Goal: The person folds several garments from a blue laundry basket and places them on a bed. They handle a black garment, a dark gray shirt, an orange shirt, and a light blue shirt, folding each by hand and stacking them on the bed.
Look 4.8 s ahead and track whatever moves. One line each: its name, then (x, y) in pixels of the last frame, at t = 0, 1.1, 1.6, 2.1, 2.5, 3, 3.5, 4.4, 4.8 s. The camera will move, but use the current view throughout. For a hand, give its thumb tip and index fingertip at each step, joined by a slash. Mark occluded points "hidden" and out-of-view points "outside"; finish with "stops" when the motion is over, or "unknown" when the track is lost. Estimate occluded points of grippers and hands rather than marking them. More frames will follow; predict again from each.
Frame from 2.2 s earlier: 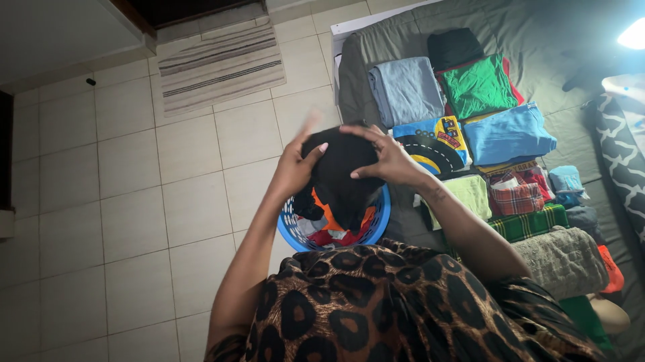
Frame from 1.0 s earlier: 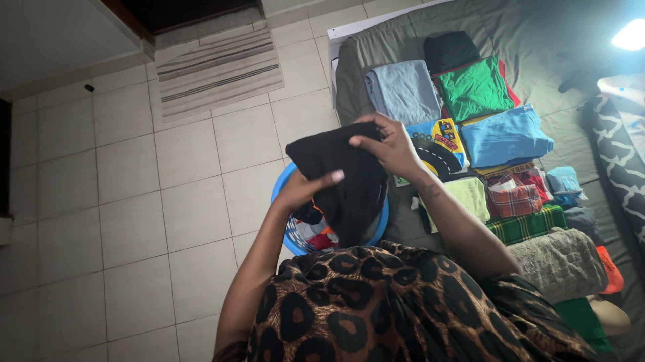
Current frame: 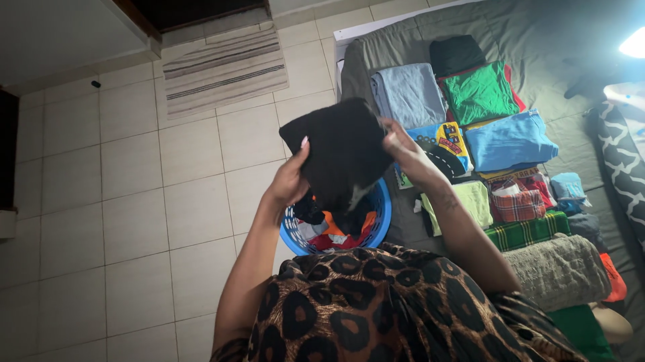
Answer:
black garment: (341, 149) (363, 158) (322, 184) (334, 165) (334, 165) (344, 175) (370, 201) (417, 227) (444, 214)
left hand: (307, 144)/(326, 136) (307, 137)/(308, 127) (319, 173)/(341, 173) (304, 167)/(331, 164) (301, 160)/(333, 153) (304, 157)/(338, 158) (340, 189)/(356, 172) (397, 208)/(387, 210) (424, 194)/(417, 201)
right hand: (382, 134)/(376, 119) (369, 154)/(373, 134) (332, 238)/(307, 214) (359, 165)/(353, 158) (364, 157)/(357, 150) (382, 164)/(375, 159) (405, 195)/(403, 189) (451, 216)/(442, 215) (479, 209)/(472, 211)

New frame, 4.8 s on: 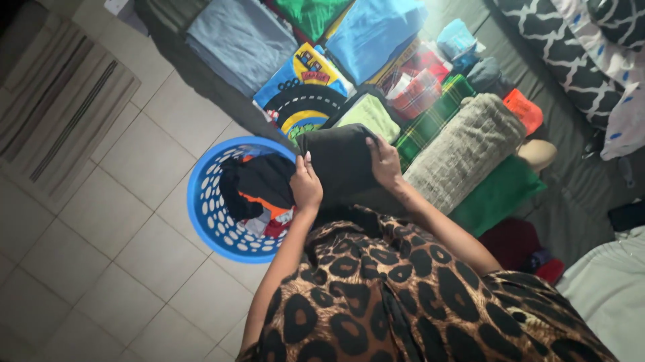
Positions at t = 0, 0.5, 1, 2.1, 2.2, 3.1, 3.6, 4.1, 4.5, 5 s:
black garment: (341, 161) (354, 138) (353, 135) (356, 127) (355, 128) (359, 133) (357, 132) (355, 138) stops
left hand: (309, 155)/(309, 162) (358, 156)/(330, 158) (353, 154)/(324, 143) (364, 143)/(351, 122) (367, 147)/(353, 124) (368, 147)/(352, 127) (372, 162)/(354, 133) (363, 178)/(355, 183) (356, 180)/(345, 180) (368, 162)/(347, 138)
right hand: (369, 136)/(366, 139) (368, 115)/(365, 106) (377, 110)/(377, 102) (368, 113)/(364, 99) (370, 120)/(372, 109) (382, 115)/(389, 117) (358, 130)/(350, 114) (391, 138)/(395, 131) (396, 128)/(396, 124) (350, 144)/(348, 120)

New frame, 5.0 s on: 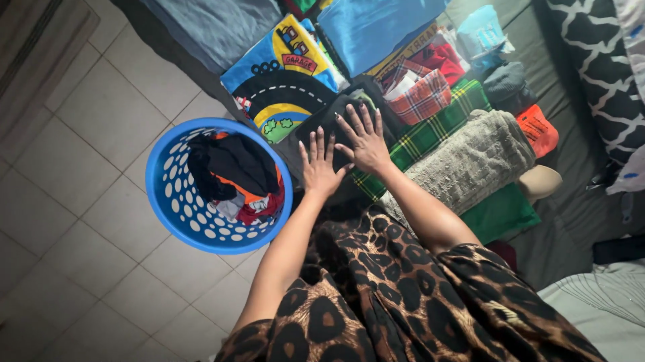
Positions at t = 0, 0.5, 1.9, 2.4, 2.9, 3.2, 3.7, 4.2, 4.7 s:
dark gray garment: (242, 163) (242, 163) (195, 195) (108, 252) (43, 294) (26, 309) outside (65, 345) outside
left hand: (353, 166)/(333, 135) (316, 207)/(293, 187) (188, 253)/(181, 241) (126, 258)/(86, 240) (12, 312)/(42, 273) (59, 323)/outside outside (31, 316)/(48, 290) outside
right hand: (334, 145)/(336, 116) (339, 168)/(342, 142) (214, 187)/(215, 185) (87, 235)/(79, 215) outside outside outside (72, 310)/(61, 289) outside

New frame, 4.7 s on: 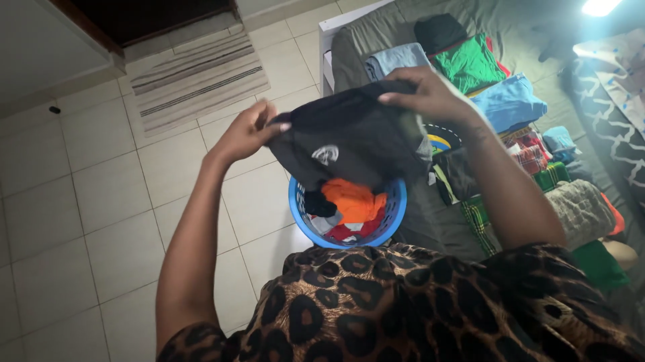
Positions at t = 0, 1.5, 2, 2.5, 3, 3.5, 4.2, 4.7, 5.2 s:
dark gray garment: (348, 136) (351, 118) (335, 147) (327, 139) (332, 139) (330, 137) (346, 140) (352, 167) (358, 152)
left hand: (287, 130)/(277, 126) (356, 89)/(353, 77) (348, 119)/(342, 115) (317, 70)/(326, 91) (298, 73)/(321, 82) (284, 82)/(291, 97) (317, 89)/(312, 102) (307, 127)/(344, 138) (333, 128)/(315, 103)
right hand: (379, 99)/(380, 90) (359, 93)/(359, 80) (371, 118)/(360, 94) (352, 138)/(350, 140) (357, 134)/(345, 132) (372, 150)/(387, 135) (372, 165)/(377, 157) (389, 183)/(384, 169) (383, 156)/(389, 126)

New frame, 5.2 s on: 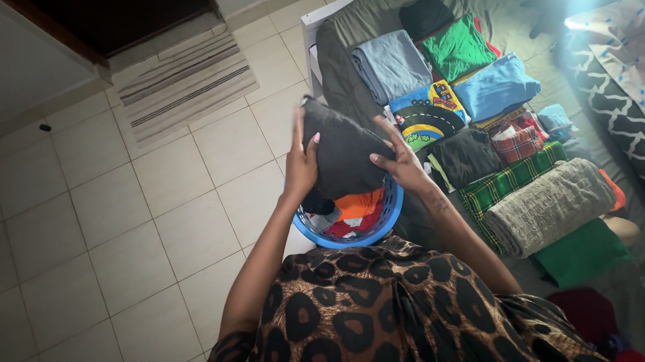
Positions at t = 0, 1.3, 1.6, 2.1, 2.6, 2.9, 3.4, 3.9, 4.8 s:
dark gray garment: (345, 153) (355, 175) (353, 160) (368, 145) (374, 154) (376, 163) (427, 177) (458, 185) (477, 156)
left hand: (317, 131)/(297, 107) (346, 186)/(336, 167) (340, 162)/(331, 146) (347, 182)/(330, 154) (362, 169)/(348, 159) (370, 174)/(361, 163) (418, 199)/(401, 177) (462, 179)/(442, 174) (485, 167)/(466, 162)
right hand: (371, 155)/(376, 123) (366, 152)/(371, 129) (357, 182)/(356, 158) (360, 170)/(369, 146) (381, 167)/(361, 159) (381, 181)/(371, 172) (429, 183)/(417, 178) (465, 184)/(454, 182) (489, 142)/(485, 152)

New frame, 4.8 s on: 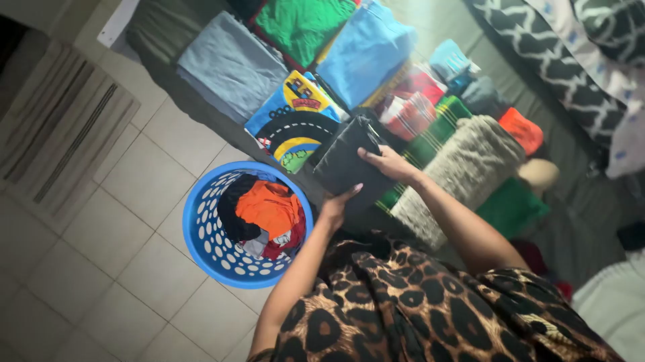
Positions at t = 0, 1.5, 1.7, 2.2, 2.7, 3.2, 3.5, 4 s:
left hand: (363, 183)/(348, 171) (361, 120)/(352, 120) (365, 120)/(356, 110) (352, 122)/(343, 131) (368, 177)/(343, 143) (359, 191)/(348, 147) (331, 223)/(312, 202) (265, 287)/(256, 281)
right hand: (357, 154)/(360, 163) (391, 143)/(399, 144) (379, 159)/(391, 169) (383, 152)/(387, 156) (378, 156)/(387, 142) (355, 158)/(362, 138) (345, 176)/(349, 160) (290, 242)/(284, 226)

